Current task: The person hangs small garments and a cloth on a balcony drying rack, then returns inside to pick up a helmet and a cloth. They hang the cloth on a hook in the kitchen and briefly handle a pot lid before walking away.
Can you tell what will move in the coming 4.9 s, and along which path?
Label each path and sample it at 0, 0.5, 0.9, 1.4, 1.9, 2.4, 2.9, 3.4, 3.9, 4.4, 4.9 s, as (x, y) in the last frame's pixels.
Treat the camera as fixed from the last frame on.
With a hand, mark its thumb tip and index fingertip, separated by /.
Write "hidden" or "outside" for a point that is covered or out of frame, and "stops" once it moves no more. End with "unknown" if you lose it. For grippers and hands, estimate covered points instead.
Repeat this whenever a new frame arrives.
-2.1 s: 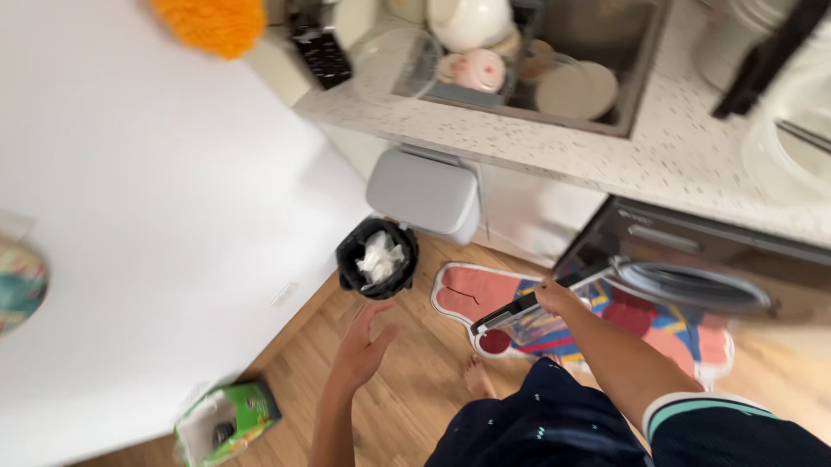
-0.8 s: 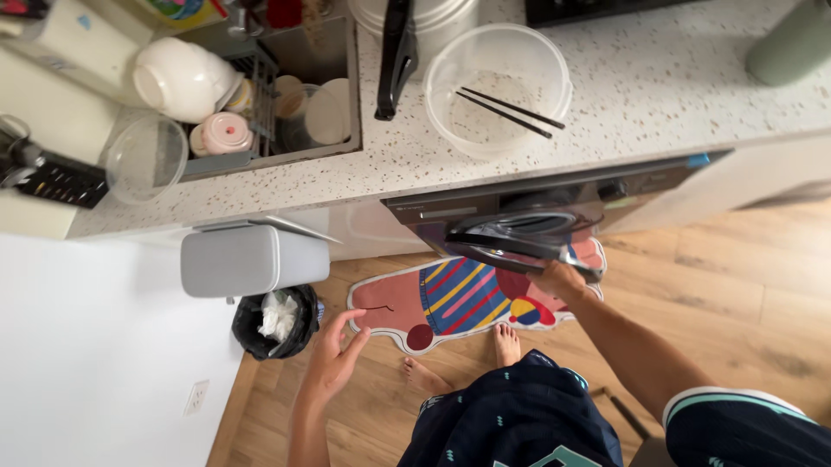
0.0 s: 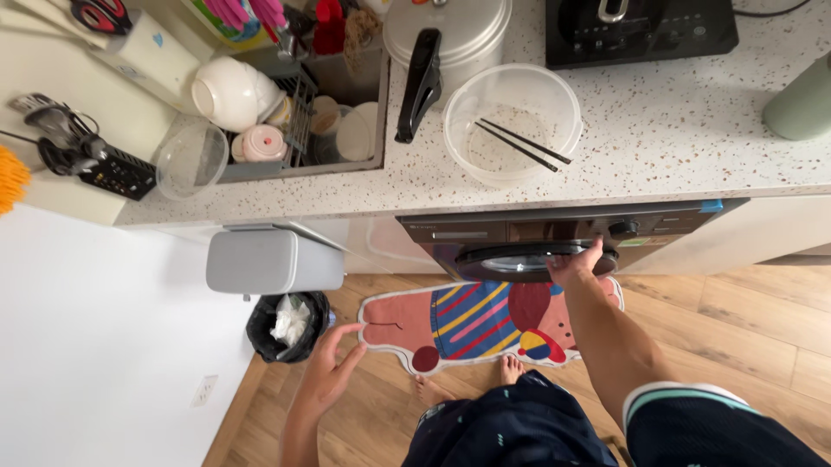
left hand: (362, 345)/(358, 327) (417, 308)/(420, 292) (510, 384)/(530, 374) outside outside outside outside outside unknown
right hand: (604, 233)/(565, 239) (631, 289)/(614, 280) outside outside outside outside outside outside unknown

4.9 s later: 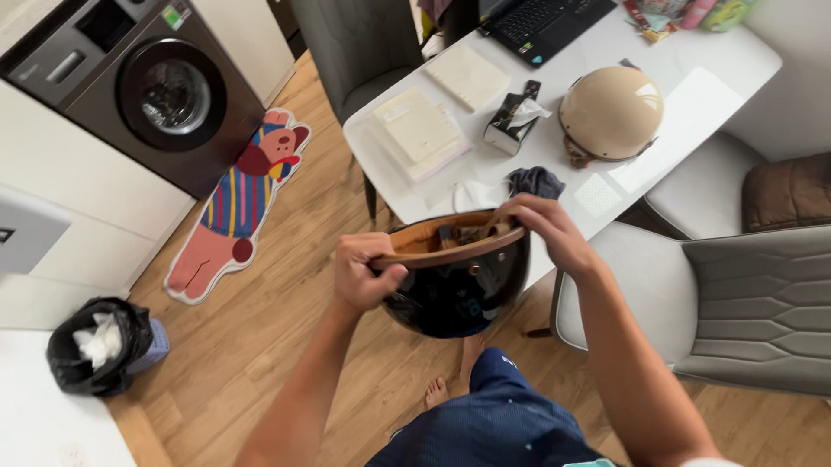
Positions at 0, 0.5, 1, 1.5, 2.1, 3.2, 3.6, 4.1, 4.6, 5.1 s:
black helmet with brown lining: (454, 275) (464, 265) (401, 165) (279, 169) (145, 69) outside outside outside outside outside
beige helmet: (612, 113) (612, 113) (613, 119) (629, 68) (238, 19) outside outside outside outside outside
left hand: (410, 270)/(385, 268) (471, 223)/(450, 230) (384, 173)/(374, 178) (242, 152)/(238, 164) (122, 41)/(117, 46) outside outside outside outside outside
right hand: (520, 211)/(504, 214) (457, 192)/(462, 206) (545, 158)/(570, 139) (651, 9)/(662, 2) outside outside outside outside outside outside

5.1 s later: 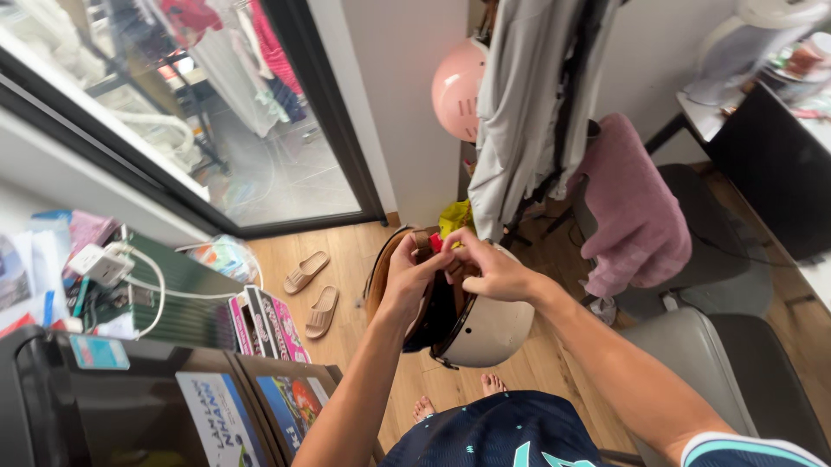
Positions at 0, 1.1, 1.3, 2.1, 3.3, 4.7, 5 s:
black helmet with brown lining: (418, 292) (387, 290) (375, 286) (333, 288) (343, 39) hidden hidden
beige helmet: (486, 322) (460, 314) (456, 302) (417, 315) (344, 111) (435, 50) (424, 42)
left hand: (448, 253)/(437, 238) (398, 261)/(413, 261) (380, 260)/(394, 258) (388, 267)/(373, 218) (383, 80)/(422, 45) outside outside
right hand: (469, 282)/(446, 254) (420, 251)/(410, 253) (417, 233)/(405, 229) (370, 243)/(359, 238) (409, 108)/(409, 88) outside outside

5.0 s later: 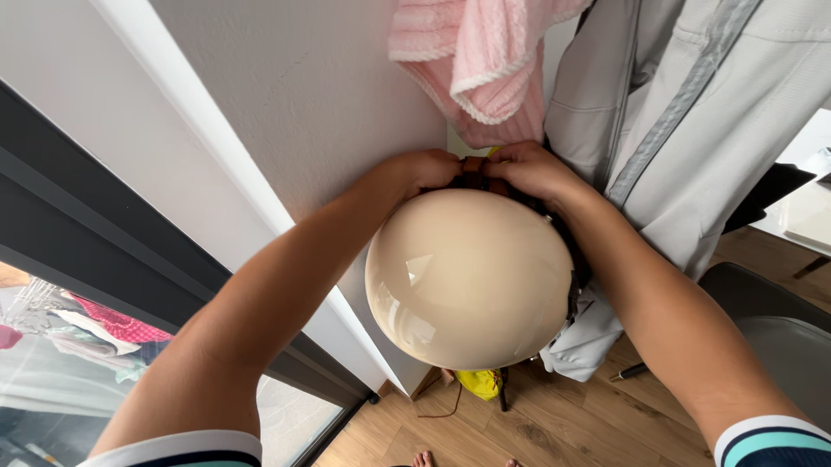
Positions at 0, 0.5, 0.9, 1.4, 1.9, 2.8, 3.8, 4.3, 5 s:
beige helmet: (470, 278) (458, 279) (456, 280) (458, 283) (466, 293) (429, 282) hidden hidden hidden
left hand: (462, 171)/(463, 183) (451, 179)/(467, 178) (469, 163)/(455, 186) (477, 153)/(461, 161) (473, 151)/(469, 135) (545, 280)/(558, 242) outside outside outside
right hand: (485, 169)/(482, 175) (478, 168)/(483, 173) (478, 172)/(488, 179) (479, 172)/(487, 184) (486, 180)/(497, 182) (558, 227)/(552, 220) outside outside outside

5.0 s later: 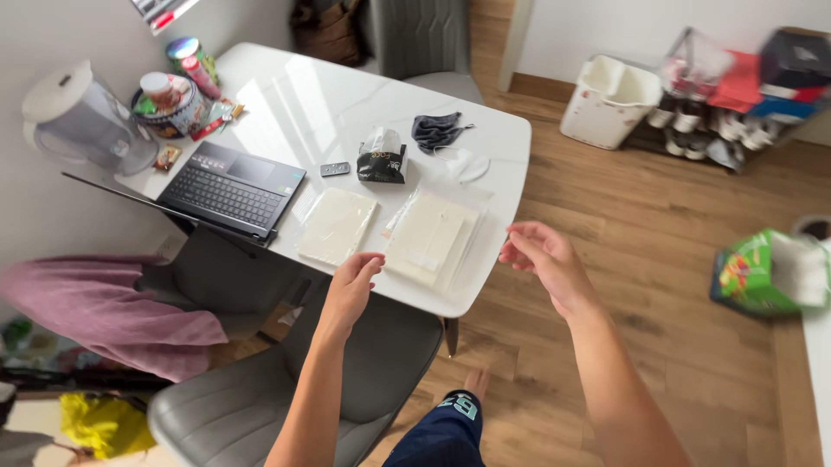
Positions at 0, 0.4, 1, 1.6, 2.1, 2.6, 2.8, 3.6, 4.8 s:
dark grey cloth: (438, 131) (438, 131) (429, 141) (435, 115) (525, 236) outside outside hidden hidden
left hand: (376, 260)/(384, 258) (416, 207)/(415, 209) (403, 148)/(393, 158) (469, 220)/(459, 233) (696, 274)/(669, 309) outside outside unknown
right hand: (516, 235)/(509, 231) (510, 134)/(506, 134) (456, 131)/(454, 124) (421, 89)/(421, 93) (574, 222)/(565, 221) outside outside unknown

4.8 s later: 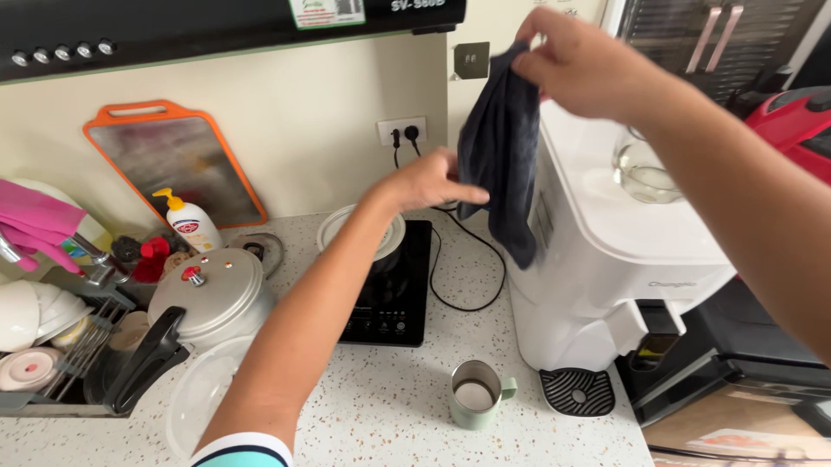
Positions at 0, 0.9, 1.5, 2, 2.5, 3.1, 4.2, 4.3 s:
dark grey cloth: (501, 156) (475, 145) (429, 155) (449, 198) (425, 197) (449, 167) (503, 125) (500, 127)
left hand: (482, 194)/(470, 171) (434, 90)/(457, 100) (392, 82)/(422, 79) (441, 170)/(448, 171) (406, 162)/(422, 163) (430, 150)/(439, 152) (523, 89)/(494, 90) (531, 73)/(507, 61)
right hand: (520, 65)/(522, 55) (485, 213)/(509, 175) (455, 168)/(470, 174) (440, 116)/(435, 133) (472, 195)/(468, 192) (483, 114)/(497, 117) (546, 17)/(554, 18) (546, 19)/(555, 18)

